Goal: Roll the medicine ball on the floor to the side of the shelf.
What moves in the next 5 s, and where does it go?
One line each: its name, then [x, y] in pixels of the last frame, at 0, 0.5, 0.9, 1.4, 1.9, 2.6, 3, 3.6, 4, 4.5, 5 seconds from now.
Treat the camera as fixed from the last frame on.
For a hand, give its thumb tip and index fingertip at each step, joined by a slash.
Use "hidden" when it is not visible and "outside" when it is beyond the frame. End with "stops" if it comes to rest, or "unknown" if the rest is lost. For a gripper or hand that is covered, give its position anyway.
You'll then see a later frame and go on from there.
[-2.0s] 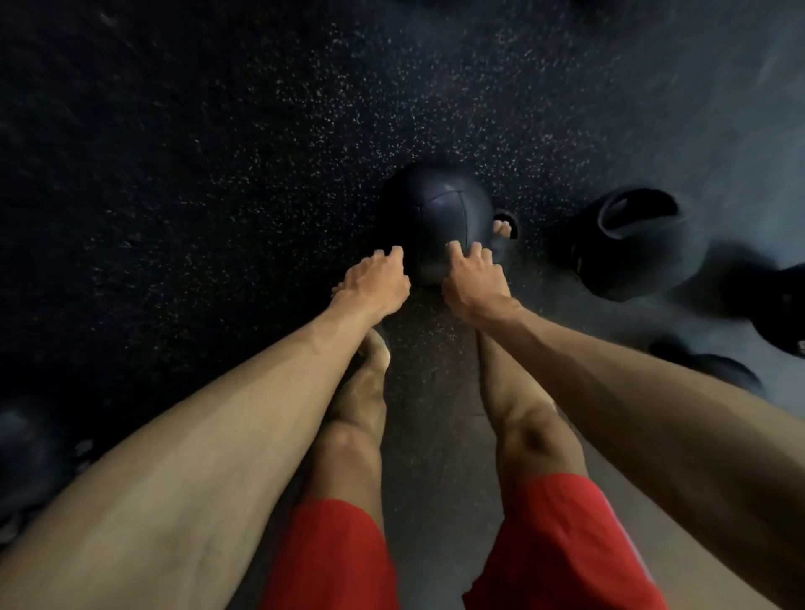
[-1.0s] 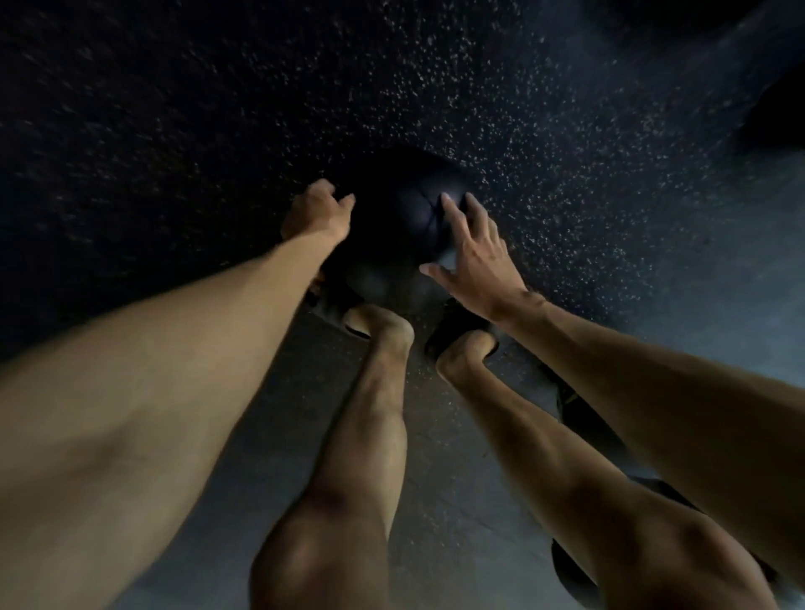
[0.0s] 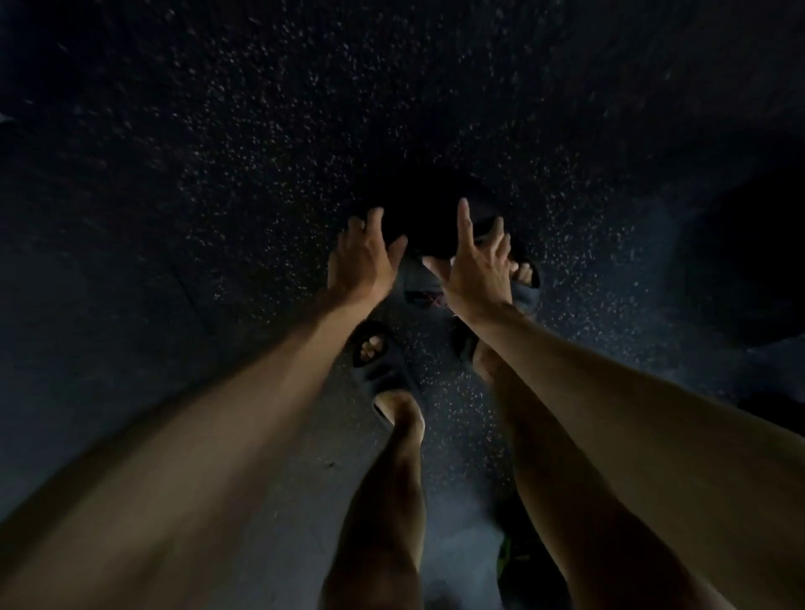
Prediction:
black stitched 2KG medicine ball: [434, 241] [415, 155] [368, 95] outside outside outside outside hidden hidden hidden hidden
left hand: [406, 238]/[380, 210] [411, 180]/[361, 128] [361, 132]/[311, 93] [221, 30]/[170, 2] outside outside outside unknown
right hand: [428, 257]/[468, 204] [452, 196]/[446, 124] [392, 124]/[385, 38] outside outside outside outside unknown

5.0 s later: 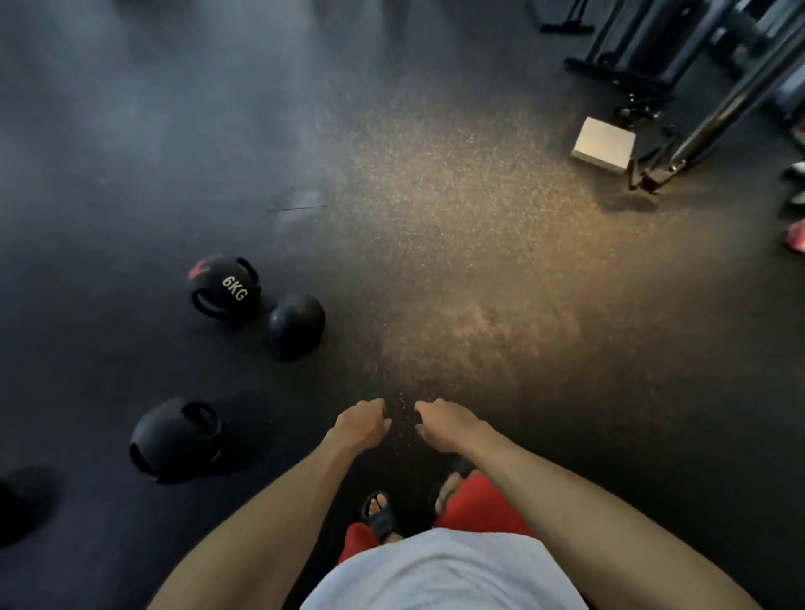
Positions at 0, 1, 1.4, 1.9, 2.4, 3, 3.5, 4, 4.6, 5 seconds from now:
small black 3KG medicine ball: [296, 323] [296, 323] [296, 323] [296, 323] [296, 323] [299, 349] [293, 369] [297, 399] [293, 434] [291, 460]
left hand: [390, 418]/[384, 413] [310, 223]/[308, 232] [285, 223]/[285, 235] [280, 244]/[284, 253] [303, 294]/[305, 301] [299, 318]/[315, 344] [295, 375]/[314, 383] [288, 381]/[311, 406] [279, 432]/[305, 445] [278, 478]/[301, 491]
right hand: [419, 424]/[421, 413] [324, 206]/[325, 208] [288, 203]/[289, 210] [270, 227]/[270, 236] [292, 283]/[279, 301] [301, 342]/[285, 360] [292, 340]/[277, 363] [286, 411]/[273, 426] [279, 441]/[263, 459] [270, 477]/[258, 486]

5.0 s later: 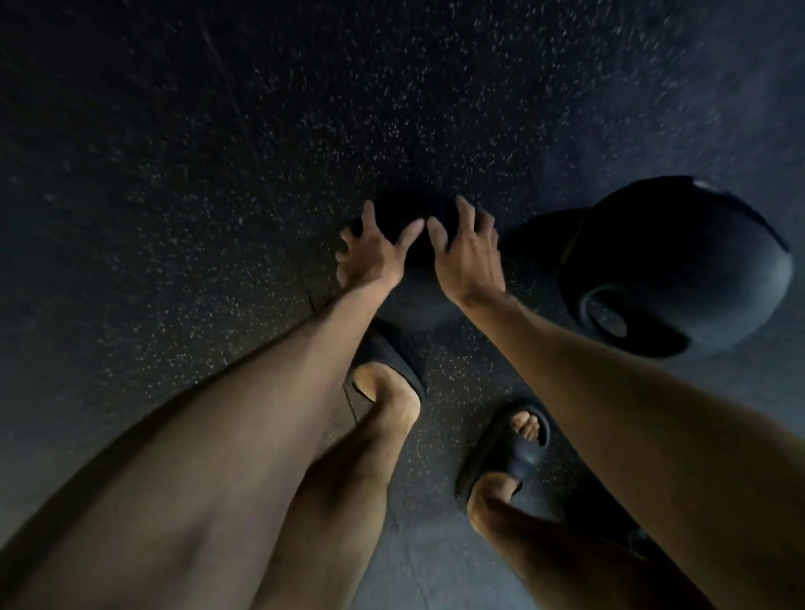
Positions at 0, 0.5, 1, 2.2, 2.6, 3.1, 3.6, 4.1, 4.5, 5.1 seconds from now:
small black 3KG medicine ball: [415, 258] [396, 197] [389, 106] outside outside outside outside outside outside outside
left hand: [417, 223]/[367, 204] [382, 200]/[332, 169] [376, 57]/[323, 57] outside outside outside outside outside outside outside
right hand: [432, 222]/[461, 200] [382, 160]/[433, 118] [392, 91]/[426, 48] outside outside outside outside outside outside outside

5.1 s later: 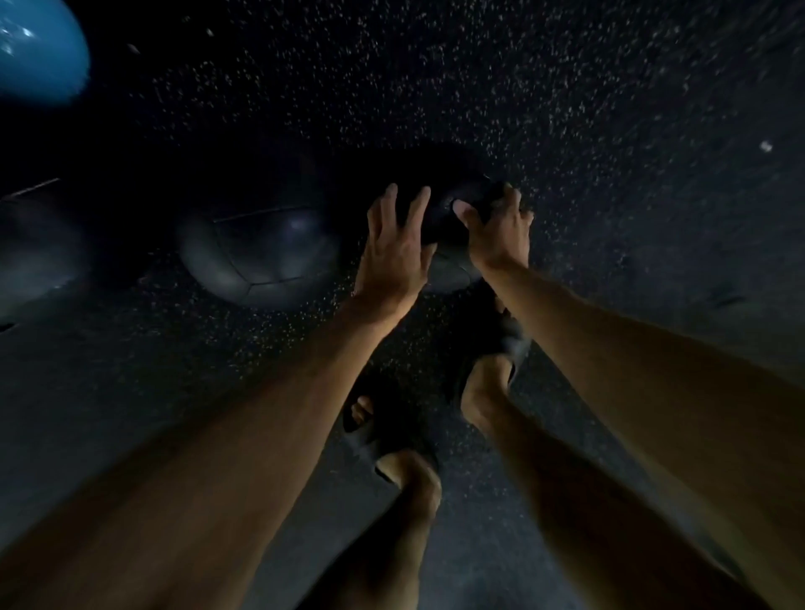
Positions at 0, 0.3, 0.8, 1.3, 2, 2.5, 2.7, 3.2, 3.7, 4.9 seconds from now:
small black 3KG medicine ball: [447, 226] [443, 193] [406, 171] [440, 222] stops
left hand: [434, 236]/[419, 185] [448, 194]/[415, 136] [385, 139]/[360, 115] [559, 306]/[523, 262] unknown
right hand: [458, 198]/[510, 185] [472, 118]/[520, 130] [434, 134]/[458, 102] [654, 397]/[635, 361] unknown

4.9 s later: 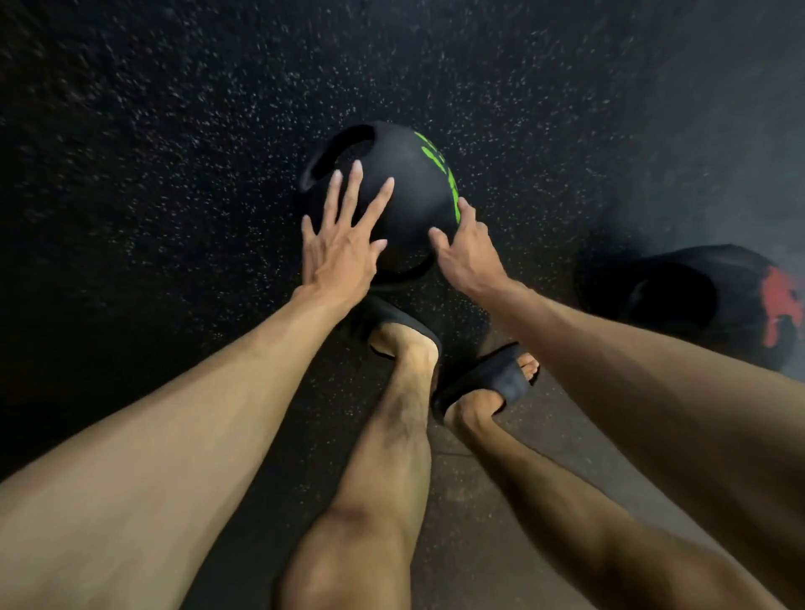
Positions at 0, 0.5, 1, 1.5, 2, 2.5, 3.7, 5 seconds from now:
handled medicine ball with green handprint: [381, 201] [291, 178] [140, 129] [1, 64] outside outside outside outside
left hand: [383, 242]/[386, 179] [227, 215]/[194, 192] [112, 150]/[44, 157] outside outside outside outside outside
right hand: [433, 231]/[461, 203] [287, 218]/[295, 150] [137, 118]/[101, 66] outside outside outside outside outside

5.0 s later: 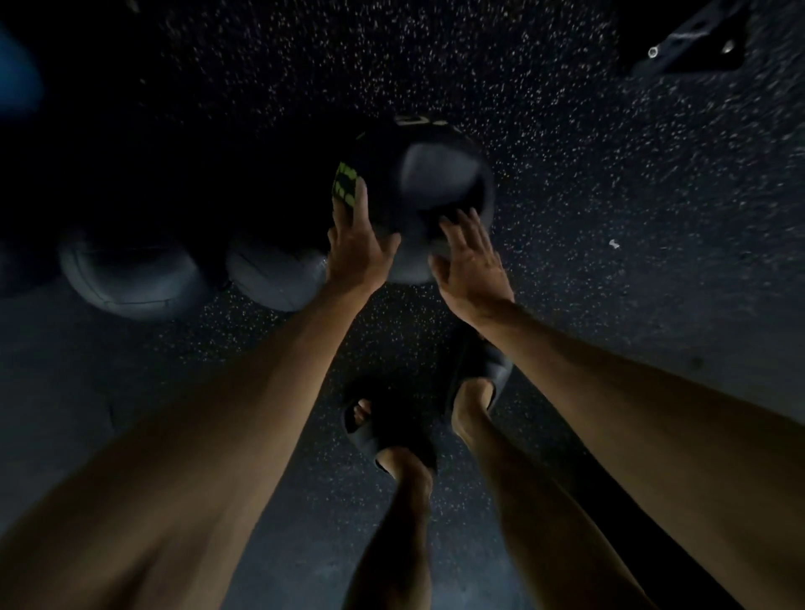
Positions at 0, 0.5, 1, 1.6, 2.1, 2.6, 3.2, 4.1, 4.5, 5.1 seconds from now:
handled medicine ball with green handprint: [413, 201] [421, 220] [421, 220] [421, 220] hidden hidden hidden hidden hidden hidden
left hand: [399, 232]/[359, 181] [385, 318]/[377, 286] outside outside outside outside outside outside outside outside
right hand: [434, 254]/[446, 217] [472, 356]/[474, 336] outside outside outside outside outside outside outside outside

